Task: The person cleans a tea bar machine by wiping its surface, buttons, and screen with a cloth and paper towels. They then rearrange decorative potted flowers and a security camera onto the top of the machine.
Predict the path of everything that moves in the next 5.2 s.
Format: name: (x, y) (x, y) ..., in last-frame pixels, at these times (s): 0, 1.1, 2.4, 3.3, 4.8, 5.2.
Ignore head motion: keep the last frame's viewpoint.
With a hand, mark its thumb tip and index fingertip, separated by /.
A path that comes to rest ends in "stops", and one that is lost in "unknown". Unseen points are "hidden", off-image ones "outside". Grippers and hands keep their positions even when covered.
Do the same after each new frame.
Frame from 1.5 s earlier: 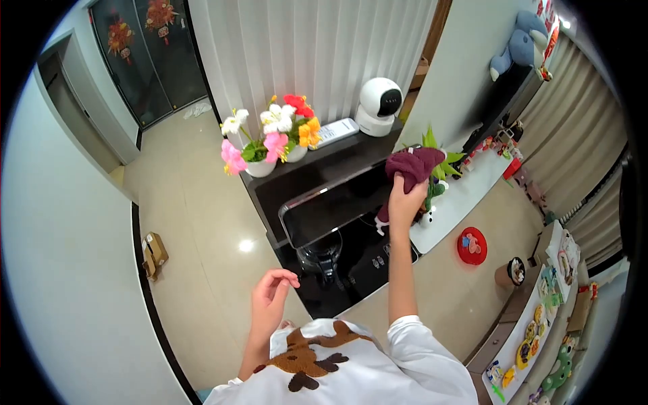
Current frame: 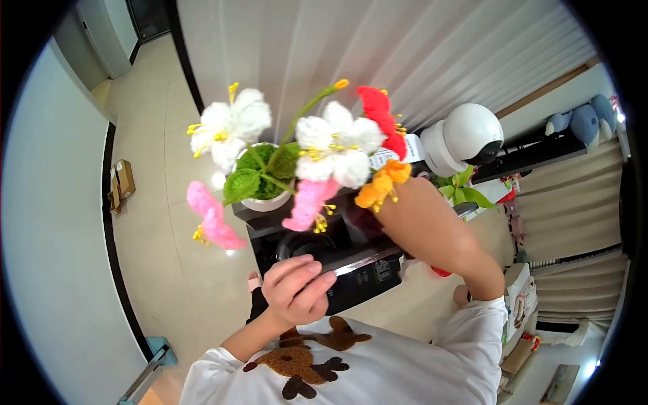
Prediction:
maroon cloth: (362, 215) (402, 208) (414, 207) (447, 232) stops
pot of pink and white crochet flowers: (258, 177) (258, 177) (206, 187) (284, 305) (280, 310) (285, 301)
pot of red, orange and white crochet flowers: (354, 152) (354, 152) (354, 152) (354, 152) (364, 305) (324, 290)
left hand: (317, 279)/(332, 274) (314, 275)/(332, 268) (246, 202)/(194, 165) (289, 309)/(276, 295) (284, 317)/(276, 294) (282, 303)/(281, 282)
right hand: (385, 221)/(386, 213) (409, 213)/(403, 202) (415, 204)/(407, 178) (408, 216)/(432, 166) (364, 322)/(369, 278) (325, 297)/(336, 277)

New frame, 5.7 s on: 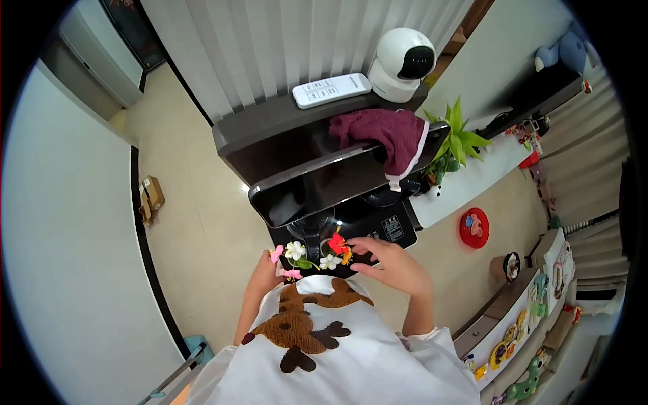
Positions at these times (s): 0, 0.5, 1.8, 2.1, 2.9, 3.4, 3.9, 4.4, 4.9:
white remote control: (331, 90) (326, 92) (359, 246) stops
white security camera: (401, 64) (401, 64) (401, 64) (401, 64) (409, 64) (472, 84) (472, 196) (417, 218) (405, 214)
left hand: (291, 275)/(283, 252) (277, 280)/(271, 277) (312, 275)/(302, 275) (310, 276)/(300, 275) (309, 280)/(299, 279) (314, 283)/(303, 282) (321, 284)/(311, 282) (327, 284)/(316, 281) (330, 285)/(321, 281)
right hand: (358, 270)/(357, 236) (328, 108)/(314, 82) (380, 228)/(385, 217) (422, 108)/(461, 88) (394, 69)/(440, 49) (469, 87)/(499, 88) (465, 199)/(493, 200) (407, 225)/(436, 213) (395, 228)/(426, 207)

